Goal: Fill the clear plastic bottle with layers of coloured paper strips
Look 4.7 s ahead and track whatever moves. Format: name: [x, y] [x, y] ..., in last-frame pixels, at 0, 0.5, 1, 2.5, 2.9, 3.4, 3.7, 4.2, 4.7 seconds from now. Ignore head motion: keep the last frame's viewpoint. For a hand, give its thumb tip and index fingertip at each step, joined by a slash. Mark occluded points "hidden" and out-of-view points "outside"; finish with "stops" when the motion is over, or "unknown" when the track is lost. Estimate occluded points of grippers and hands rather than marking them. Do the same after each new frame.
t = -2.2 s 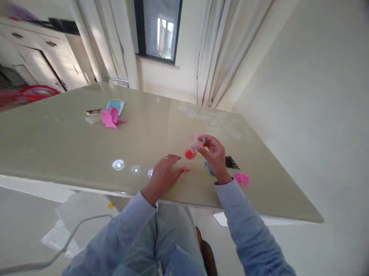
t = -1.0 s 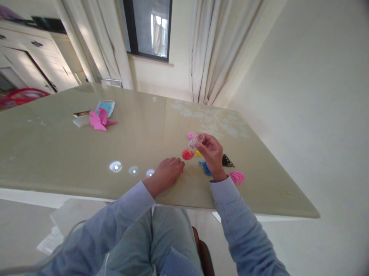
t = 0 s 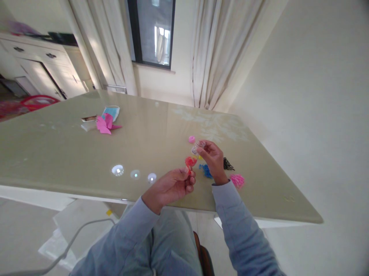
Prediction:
clear plastic bottle: [195, 153] [192, 155] [187, 160] [189, 167] [189, 164] [183, 167] [182, 168] [183, 169] [185, 171]
bunch of red paper strips: [189, 167] [186, 150] [187, 159] hidden hidden hidden hidden hidden hidden
left hand: [193, 172]/[190, 173] [191, 149]/[186, 153] [184, 153]/[187, 157] [190, 158]/[199, 157] [191, 172]/[190, 151] [185, 172]/[184, 161] [184, 172]/[184, 162] [185, 173]/[185, 163] [184, 174]/[186, 165]
right hand: [198, 148]/[199, 142] [191, 158]/[193, 149] [186, 165]/[186, 154] [189, 169]/[190, 158] [191, 170]/[192, 158] [211, 176]/[211, 171] [214, 184]/[213, 183] [210, 180]/[210, 185] [209, 175]/[207, 181]

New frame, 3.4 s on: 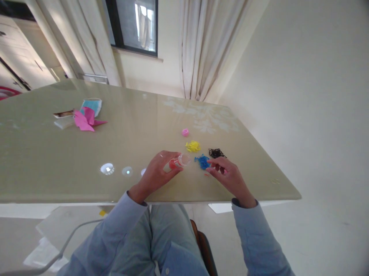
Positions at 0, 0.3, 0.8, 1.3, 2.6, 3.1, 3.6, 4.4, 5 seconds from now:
clear plastic bottle: [178, 162] [177, 163] [179, 164] [181, 165] [179, 160] [201, 150] [210, 145] [210, 147] [204, 156]
left hand: [181, 166]/[180, 156] [180, 167]/[179, 157] [181, 167]/[180, 157] [180, 169]/[181, 160] [179, 166]/[178, 154] [176, 150]/[179, 141] [194, 153]/[191, 145] [188, 143]/[188, 147] [187, 143]/[185, 146]
right hand: [207, 168]/[206, 163] [210, 175]/[208, 174] [207, 172]/[207, 177] [206, 168]/[205, 174] [174, 167]/[179, 155] [200, 151]/[202, 143] [208, 145]/[210, 139] [210, 146]/[211, 140] [204, 155]/[202, 148]

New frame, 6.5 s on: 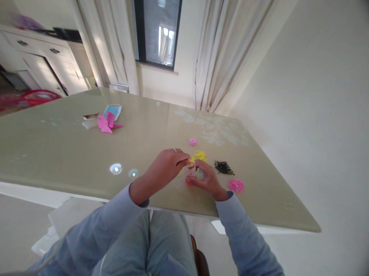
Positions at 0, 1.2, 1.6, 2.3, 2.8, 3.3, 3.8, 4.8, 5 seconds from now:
bunch of yellow paper strips: [191, 161] [193, 164] [193, 164] [191, 164] [191, 164] [190, 162] [188, 180] stops
left hand: [188, 161]/[189, 165] [193, 158]/[194, 165] [191, 157]/[193, 163] [189, 156]/[195, 157] [184, 163]/[194, 163] [180, 156]/[195, 161] [190, 157]/[196, 155] [191, 156]/[197, 165] [190, 156]/[197, 166]

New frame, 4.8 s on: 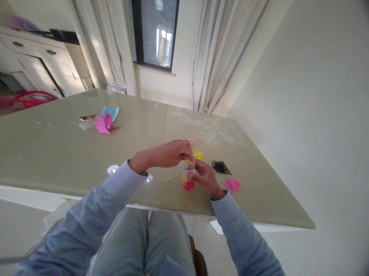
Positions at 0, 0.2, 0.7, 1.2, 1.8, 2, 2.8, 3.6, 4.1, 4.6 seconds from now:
clear plastic bottle: [189, 176] [189, 175] [188, 174] [192, 166] [173, 157] [169, 157] stops
left hand: [188, 156]/[193, 165] [187, 156]/[194, 165] [189, 154]/[193, 158] [192, 175]/[195, 156] [175, 163]/[172, 150] [170, 163]/[168, 151] [169, 162]/[165, 150] stops
right hand: [187, 175]/[187, 169] [188, 175]/[188, 168] [187, 175]/[187, 167] [193, 170]/[190, 160] [206, 174]/[202, 172] [207, 179]/[203, 178] [194, 176]/[192, 171] [196, 168]/[195, 170] [193, 178]/[189, 181] [193, 185]/[188, 181]

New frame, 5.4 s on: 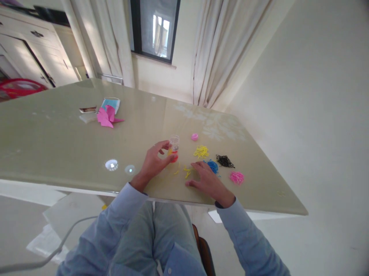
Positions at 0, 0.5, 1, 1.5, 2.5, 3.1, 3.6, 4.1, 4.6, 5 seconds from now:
clear plastic bottle: [174, 150] [174, 149] [170, 146] [169, 145] [163, 142] [163, 143] [164, 143] [163, 143] [164, 144] [171, 150]
small clump of yellow paper strips: [188, 172] [183, 168] [183, 169] [180, 167] [181, 165] [180, 167] [184, 165] [185, 170] [188, 165] [191, 161]
left hand: [176, 154]/[171, 143] [175, 154]/[170, 142] [172, 150]/[166, 140] [170, 149]/[164, 139] [165, 146]/[158, 137] [165, 146]/[158, 137] [165, 146]/[158, 137] [165, 146]/[159, 137] [166, 146]/[159, 138] [172, 155]/[170, 145]
right hand: [187, 182]/[188, 166] [185, 170]/[182, 166] [191, 168]/[185, 165] [192, 166]/[186, 163] [175, 169]/[176, 163] [180, 167]/[177, 170] [184, 163]/[181, 165] [188, 172]/[180, 174] [190, 171]/[185, 175] [190, 161]/[190, 163]

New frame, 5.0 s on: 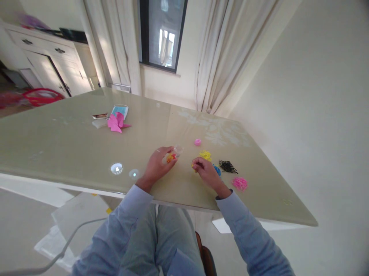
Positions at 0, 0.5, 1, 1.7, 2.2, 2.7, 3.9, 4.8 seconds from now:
clear plastic bottle: [175, 154] [182, 163] [183, 165] [184, 163] [185, 164] [185, 164] [230, 159] [238, 162]
small clump of yellow paper strips: [194, 166] [201, 158] [192, 157] [190, 155] [193, 155] hidden hidden hidden
left hand: [175, 159]/[174, 149] [181, 167]/[184, 157] [183, 169]/[185, 158] [184, 169]/[185, 158] [185, 171]/[186, 159] [185, 171]/[187, 159] [193, 158]/[194, 157] [217, 163]/[215, 165]
right hand: [193, 165]/[193, 167] [202, 155]/[203, 156] [194, 155]/[192, 159] [192, 153]/[189, 154] [193, 153]/[192, 150] [198, 154]/[193, 150] [234, 154]/[236, 147] [238, 162]/[241, 154]

